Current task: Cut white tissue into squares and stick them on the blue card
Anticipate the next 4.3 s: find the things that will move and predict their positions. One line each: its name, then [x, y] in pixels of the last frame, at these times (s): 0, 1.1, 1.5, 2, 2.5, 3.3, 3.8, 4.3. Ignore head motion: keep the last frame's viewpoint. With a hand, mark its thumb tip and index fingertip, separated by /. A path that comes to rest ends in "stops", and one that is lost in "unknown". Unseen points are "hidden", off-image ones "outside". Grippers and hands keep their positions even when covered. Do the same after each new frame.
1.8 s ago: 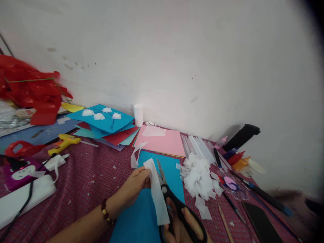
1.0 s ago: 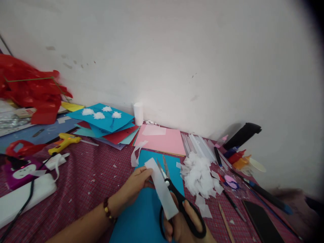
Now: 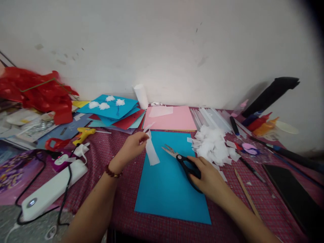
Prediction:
black-handled scissors: [183, 163] [183, 162] [182, 163] [181, 162] [181, 162] [182, 162] [183, 161] [227, 162]
white tissue strip: [151, 148] [148, 138] [150, 144] [147, 156] [146, 162] [160, 138] [159, 129] [186, 129]
left hand: [145, 142]/[149, 138] [144, 140]/[144, 143] [144, 135]/[141, 137] [146, 152]/[142, 154] [152, 157]/[148, 158] [162, 147]/[161, 145] [163, 134]/[164, 131] [193, 128]/[188, 135]
right hand: [192, 172]/[186, 157] [190, 171]/[186, 159] [191, 170]/[186, 158] [153, 162]/[154, 147] [147, 165]/[152, 158] [193, 180]/[185, 163] [200, 178]/[186, 159] [258, 181]/[218, 166]

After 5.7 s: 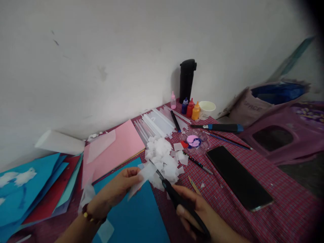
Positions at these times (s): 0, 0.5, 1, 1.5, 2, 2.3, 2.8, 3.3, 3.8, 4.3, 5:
black-handled scissors: [174, 195] [171, 196] [172, 199] [172, 194] [169, 195] [170, 192] [169, 196] [172, 193] [172, 192] [171, 196] [175, 185]
white tissue strip: [141, 178] [136, 165] [147, 179] [148, 179] [138, 172] [142, 167] [145, 173] [149, 173] [144, 164] [148, 170] hidden
left hand: [144, 175]/[140, 181] [140, 164]/[136, 168] [151, 178]/[149, 182] [153, 177]/[151, 180] [144, 166]/[146, 165] [146, 171]/[151, 158] [151, 172]/[151, 154] [154, 167]/[155, 154] [145, 166]/[141, 169] [151, 170]/[147, 172] [142, 161]/[145, 151]
right hand: [175, 206]/[167, 189] [185, 212]/[167, 193] [182, 218]/[165, 195] [178, 205]/[165, 193] [182, 212]/[167, 194] [187, 211]/[168, 194] [176, 214]/[165, 193] [174, 207]/[167, 192] [181, 207]/[168, 188] [177, 210]/[165, 193] [193, 192]/[171, 190]

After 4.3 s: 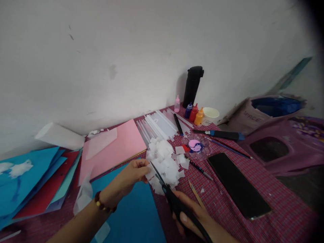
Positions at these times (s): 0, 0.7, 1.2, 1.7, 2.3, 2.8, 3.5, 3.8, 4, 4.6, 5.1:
black-handled scissors: [173, 199] [177, 188] [180, 199] [162, 232] [182, 238] outside outside outside outside outside outside
white tissue strip: [102, 232] [102, 232] [102, 232] [102, 232] [102, 232] [96, 224] [101, 229] [124, 239] [135, 202] [100, 202] [93, 209]
left hand: [153, 171]/[149, 173] [144, 161]/[147, 152] [97, 194]/[102, 191] outside/[107, 242] [143, 189]/[151, 190] outside outside [109, 242]/[117, 228] [121, 230]/[129, 194] [91, 219]/[95, 212] [90, 220]/[97, 212]
right hand: [180, 214]/[166, 195] [196, 196]/[173, 193] [201, 211]/[175, 207] outside/[166, 241] outside outside/[162, 230] outside/[141, 236] outside [125, 212]/[126, 214] outside/[154, 233] outside/[153, 224]

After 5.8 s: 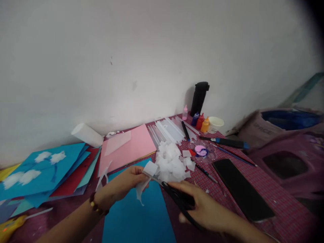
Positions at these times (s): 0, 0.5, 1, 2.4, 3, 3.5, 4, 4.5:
black-handled scissors: [172, 192] [181, 183] [186, 174] [183, 172] [181, 176] [181, 179] [182, 177] [183, 172]
white tissue strip: [147, 175] [154, 173] [154, 163] [155, 153] [154, 159] [158, 165] [160, 166] [154, 154]
left hand: [151, 178]/[148, 186] [163, 169]/[163, 173] [159, 162]/[153, 169] [157, 151]/[159, 154] [156, 161]/[158, 163] [162, 163]/[163, 168] [165, 162]/[165, 167] [155, 155]/[154, 158]
right hand: [179, 225]/[168, 184] [181, 202]/[173, 177] [188, 186]/[178, 173] [190, 180]/[178, 176] [190, 185]/[177, 182] [184, 188]/[173, 179] [185, 189]/[173, 179] [189, 183]/[178, 177]

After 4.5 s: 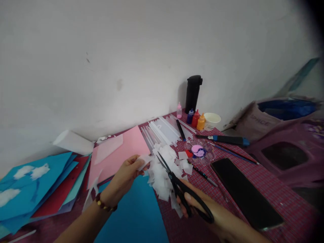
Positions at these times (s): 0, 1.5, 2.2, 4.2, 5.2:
black-handled scissors: [176, 183] [174, 190] [176, 186] hidden [154, 234]
white tissue strip: [144, 161] [153, 168] [150, 163] hidden hidden
curled white tissue strip: [91, 194] [91, 194] [91, 194] [45, 237] outside
left hand: [146, 162]/[145, 165] [158, 168]/[153, 172] [152, 164]/[150, 168] [84, 190]/[86, 187] [96, 189]/[98, 194]
right hand: [184, 194]/[172, 185] [178, 201]/[168, 191] [182, 197]/[171, 189] unknown

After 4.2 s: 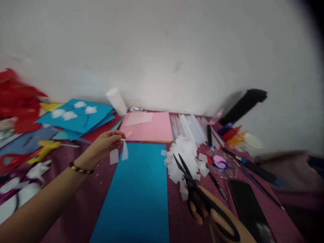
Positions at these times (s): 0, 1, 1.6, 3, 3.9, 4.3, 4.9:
black-handled scissors: hidden [169, 195] [188, 181] [197, 177] stops
curled white tissue strip: [119, 150] [118, 152] [162, 157] [177, 141] [174, 154] [175, 143] [180, 150]
left hand: [124, 138]/[124, 137] [130, 141]/[129, 146] [173, 153]/[172, 148] [178, 142]/[172, 145] [179, 152]/[172, 153] [176, 143]/[171, 145] [184, 151]/[177, 152]

